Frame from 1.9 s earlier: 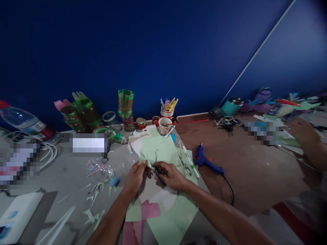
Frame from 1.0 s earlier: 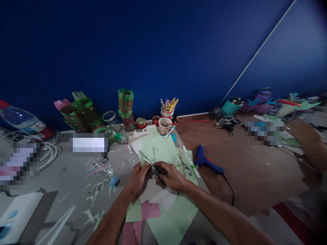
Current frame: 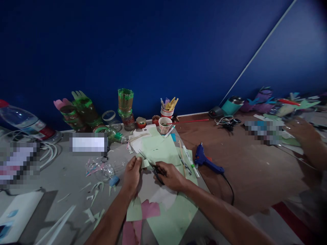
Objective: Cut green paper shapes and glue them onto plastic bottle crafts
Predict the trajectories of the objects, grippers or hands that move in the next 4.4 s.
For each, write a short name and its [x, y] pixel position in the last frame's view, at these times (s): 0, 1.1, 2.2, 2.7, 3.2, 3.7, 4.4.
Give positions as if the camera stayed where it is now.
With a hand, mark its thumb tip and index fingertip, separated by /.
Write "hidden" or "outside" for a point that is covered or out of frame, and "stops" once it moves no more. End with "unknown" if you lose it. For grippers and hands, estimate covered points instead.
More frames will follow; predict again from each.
left hand: [141, 157]/[143, 162] [148, 160]/[148, 166] [149, 160]/[150, 167] [146, 159]/[147, 164] [149, 160]/[148, 164] [148, 159]/[147, 163] [147, 159]/[144, 161]

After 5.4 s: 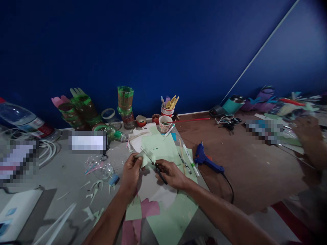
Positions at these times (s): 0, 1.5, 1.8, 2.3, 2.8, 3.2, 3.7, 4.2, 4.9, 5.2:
left hand: [143, 157]/[143, 157] [142, 156]/[143, 159] [139, 155]/[138, 154] [139, 155]/[137, 153] [140, 156]/[141, 158] [139, 155]/[141, 158] [141, 156]/[142, 159] [141, 156]/[142, 159] [143, 157]/[142, 161] [146, 158]/[146, 163]
right hand: [155, 176]/[152, 166] [156, 174]/[152, 167] [156, 174]/[152, 166] [156, 174]/[153, 169] [155, 174]/[154, 170] [155, 175]/[153, 170] [155, 176]/[156, 174] [155, 175]/[156, 174] [156, 174]/[155, 172] [157, 174]/[159, 173]

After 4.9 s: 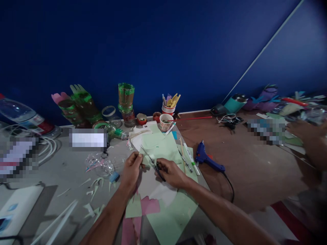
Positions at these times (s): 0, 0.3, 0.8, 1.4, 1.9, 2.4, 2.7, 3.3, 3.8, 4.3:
left hand: [143, 155]/[143, 159] [147, 156]/[147, 161] [147, 156]/[147, 160] [149, 157]/[149, 161] [149, 157]/[149, 163] [151, 160]/[151, 165] [151, 159]/[149, 166] [149, 157]/[150, 161] [149, 158]/[151, 159] [148, 158]/[148, 158]
right hand: [156, 172]/[156, 170] [157, 172]/[159, 171] [157, 173]/[159, 172] [157, 172]/[158, 171] [156, 174]/[152, 168] [155, 173]/[151, 165] [156, 173]/[151, 165] [156, 168]/[153, 161] stops

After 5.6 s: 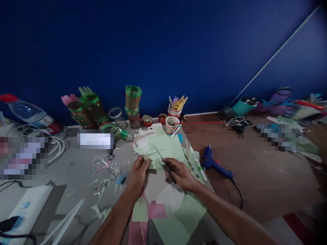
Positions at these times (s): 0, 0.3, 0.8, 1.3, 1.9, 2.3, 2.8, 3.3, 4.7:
black-handled scissors: [163, 161] [162, 163] [162, 165] [162, 165] [161, 167] [160, 168] [162, 167] [162, 168] [166, 153]
right hand: [167, 172]/[163, 162] [167, 174]/[162, 164] [165, 175]/[160, 165] [166, 175]/[161, 165] [165, 175]/[160, 166] [166, 177]/[159, 166] [165, 176]/[160, 167] [165, 178]/[160, 167] [170, 165]/[166, 155]

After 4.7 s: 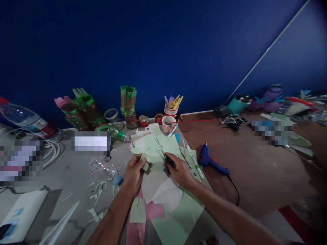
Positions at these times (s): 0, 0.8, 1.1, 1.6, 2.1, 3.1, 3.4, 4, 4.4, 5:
black-handled scissors: [163, 152] [164, 153] [164, 154] [161, 157] [156, 165] stops
small light green paper piece: [145, 165] [144, 158] [145, 161] [140, 156] [145, 161] stops
right hand: [167, 165]/[162, 155] [167, 164]/[163, 153] [167, 164]/[163, 154] [167, 169]/[160, 158] [163, 177]/[156, 165] [162, 180]/[155, 167] [163, 178]/[155, 167] stops

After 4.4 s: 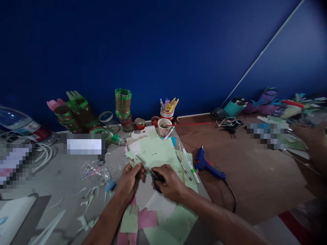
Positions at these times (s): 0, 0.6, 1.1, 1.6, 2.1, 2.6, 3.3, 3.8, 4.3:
black-handled scissors: [149, 170] [151, 171] [154, 164] [155, 162] [155, 165] [154, 168] stops
small light green paper piece: [140, 165] [140, 165] [139, 164] [140, 164] [138, 164] [135, 164] [141, 164] [155, 158] [150, 155]
left hand: [143, 163]/[141, 166] [142, 162]/[141, 167] [142, 162]/[141, 167] [143, 163]/[141, 168] [143, 163]/[142, 169] [142, 164]/[141, 170] [146, 165]/[145, 169] [147, 166]/[147, 167] [136, 160]/[140, 165]
right hand: [158, 181]/[150, 172] [158, 181]/[151, 173] [159, 176]/[154, 166] [161, 172]/[156, 161] [160, 174]/[157, 160] [156, 180]/[157, 164] [148, 164]/[144, 161] [161, 153]/[159, 156] [159, 156]/[156, 159]

